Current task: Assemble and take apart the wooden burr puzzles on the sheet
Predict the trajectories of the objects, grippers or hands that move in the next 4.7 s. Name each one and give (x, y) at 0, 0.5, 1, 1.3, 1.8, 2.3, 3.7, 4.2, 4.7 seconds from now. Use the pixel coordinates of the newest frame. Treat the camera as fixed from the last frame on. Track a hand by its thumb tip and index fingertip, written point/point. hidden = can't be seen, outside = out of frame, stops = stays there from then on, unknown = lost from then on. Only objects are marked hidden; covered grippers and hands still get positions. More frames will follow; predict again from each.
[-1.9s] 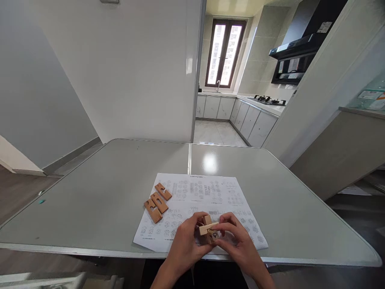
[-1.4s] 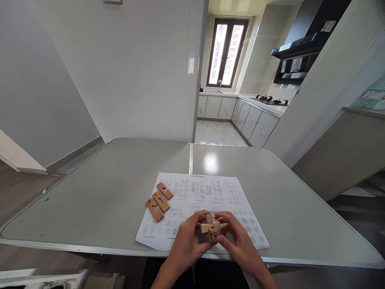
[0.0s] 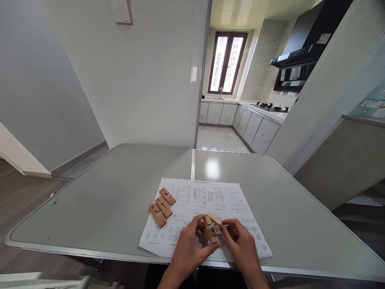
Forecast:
light wooden notched stick: (217, 222) (217, 222) (218, 223) (218, 224) (218, 224) (218, 223) (209, 220) (206, 226) (208, 234)
light wooden notched stick: (209, 229) (211, 232) (210, 232) (211, 232) (211, 233) (210, 230) (205, 224) (201, 230) (203, 236)
light wooden stick with marked end: (216, 230) (217, 233) (217, 234) (217, 233) (218, 234) (221, 230) (214, 217) (212, 226) (213, 233)
left hand: (219, 247)/(210, 220) (217, 248)/(212, 218) (215, 245)/(212, 217) (216, 247)/(212, 218) (213, 245)/(212, 218) (212, 240)/(209, 216) (210, 233)/(206, 213) (212, 238)/(209, 213) (219, 245)/(213, 223)
right hand: (222, 225)/(222, 227) (222, 233)/(218, 229) (218, 235)/(216, 235) (217, 235)/(218, 237) (218, 235)/(219, 238) (220, 230)/(222, 235) (220, 226)/(219, 225) (220, 229)/(216, 231) (220, 230)/(215, 232)

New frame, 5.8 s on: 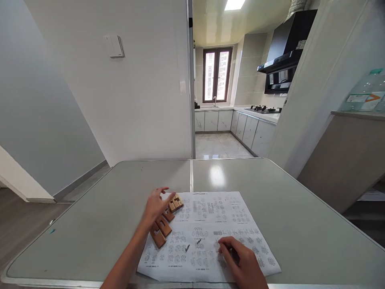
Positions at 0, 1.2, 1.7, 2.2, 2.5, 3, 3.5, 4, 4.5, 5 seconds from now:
left hand: (173, 193)/(169, 190) (159, 198)/(159, 202) stops

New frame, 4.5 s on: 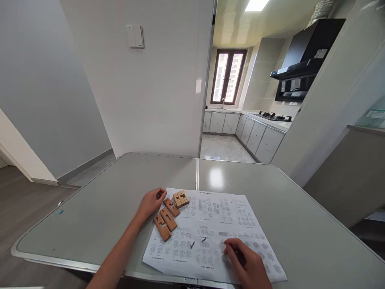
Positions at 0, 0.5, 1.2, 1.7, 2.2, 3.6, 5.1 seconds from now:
brown flat side-notched puzzle plate: (171, 207) (171, 207) (171, 207) (171, 207) (175, 210) (190, 216) (216, 223)
brown flat slotted puzzle plate: (168, 219) (168, 219) (168, 219) (168, 219) (170, 220) (186, 226) (216, 239)
brown flat notched plate with mark: (162, 227) (162, 227) (162, 227) (162, 227) (162, 227) (184, 236) (215, 259)
left hand: (167, 192)/(166, 197) (167, 191)/(166, 196) (168, 192)/(167, 196) (170, 194)/(169, 198) (174, 198)/(173, 203) (190, 240)/(188, 218) (210, 225)/(209, 224)
right hand: (228, 246)/(225, 249) (227, 247)/(225, 249) (228, 247)/(225, 249) (228, 247)/(226, 249) (228, 247)/(226, 249) (228, 244)/(225, 246) (222, 267)/(223, 259)

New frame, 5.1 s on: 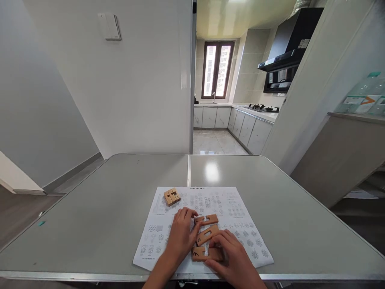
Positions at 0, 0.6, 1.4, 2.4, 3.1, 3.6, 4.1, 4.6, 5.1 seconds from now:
brown flat slotted puzzle plate: (207, 234) (207, 235) (201, 234) (212, 224) (214, 229) (210, 231) (207, 219) (209, 224) (212, 230)
brown flat notched plate with mark: (206, 254) (208, 256) (214, 238) (221, 236) (223, 236) (221, 238) (214, 237) stops
left hand: (200, 222)/(199, 220) (204, 228)/(201, 231) (202, 239)/(204, 239) (204, 236)/(216, 220) (210, 248)/(217, 221) (212, 251)/(215, 217) (199, 232)/(208, 216) (202, 234)/(215, 219) (205, 240)/(217, 227)
right hand: (213, 261)/(213, 253) (209, 262)/(211, 258) (215, 243)/(217, 247) (221, 236)/(221, 243) (224, 236)/(225, 242) (222, 241)/(222, 244) (221, 251)/(213, 234) (219, 248)/(215, 234) (217, 247)/(220, 240)

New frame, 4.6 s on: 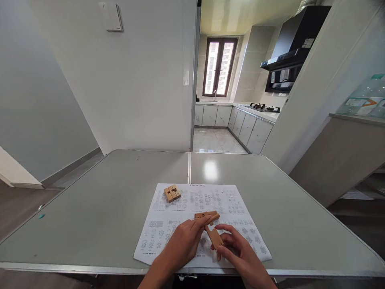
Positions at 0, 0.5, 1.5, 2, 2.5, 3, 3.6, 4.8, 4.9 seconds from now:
brown flat side-notched puzzle plate: (206, 215) (206, 215) (206, 215) (206, 215) (206, 215) (206, 215) (214, 221) (220, 223) (220, 222)
brown flat slotted puzzle plate: (209, 220) (212, 227) (214, 229) (215, 230) (212, 225) (203, 215) (206, 219) (213, 227) (213, 227)
brown flat notched plate with mark: (214, 235) (213, 233) (215, 233) (215, 234) (210, 225) (201, 213) (203, 217) (211, 224) (211, 224)
left hand: (202, 230)/(215, 216) (205, 236)/(218, 224) (208, 236)/(213, 229) (208, 237)/(215, 230) (204, 231)/(213, 224) (197, 223)/(205, 214) (197, 224)/(203, 219) (201, 229)/(206, 214) (201, 229)/(206, 213)
right hand: (219, 244)/(215, 230) (217, 242)/(220, 236) (222, 238)/(231, 246) (222, 239)/(233, 248) (219, 238)/(225, 247) (221, 227)/(221, 216) (219, 224)/(220, 230) (234, 237)/(230, 235) (233, 236)/(229, 234)

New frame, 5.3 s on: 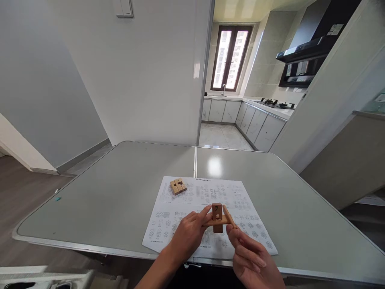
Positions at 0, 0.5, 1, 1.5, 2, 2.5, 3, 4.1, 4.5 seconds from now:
brown flat side-notched puzzle plate: (229, 218) (217, 219) (212, 222) (210, 223) (217, 224) (217, 225) (217, 225) (213, 225) (210, 221)
brown flat slotted puzzle plate: (218, 221) (217, 223) (216, 226) (215, 228) (220, 229) (220, 230) (220, 230) (216, 228) (210, 220)
brown flat notched plate with mark: (217, 217) (213, 216) (211, 220) (208, 221) (214, 222) (215, 223) (214, 223) (210, 221) (205, 222)
left hand: (207, 222)/(212, 205) (210, 234)/(212, 204) (214, 234)/(212, 206) (208, 235)/(212, 209) (216, 238)/(216, 210) (206, 236)/(214, 209) (212, 245)/(215, 210) (210, 238)/(211, 211) (213, 237)/(205, 202)
right hand: (237, 233)/(234, 228) (226, 235)/(223, 231) (218, 238)/(213, 235) (214, 239)/(210, 240) (227, 239)/(221, 242) (223, 240)/(218, 242) (223, 240)/(219, 242) (215, 239)/(210, 241) (220, 233)/(217, 242)

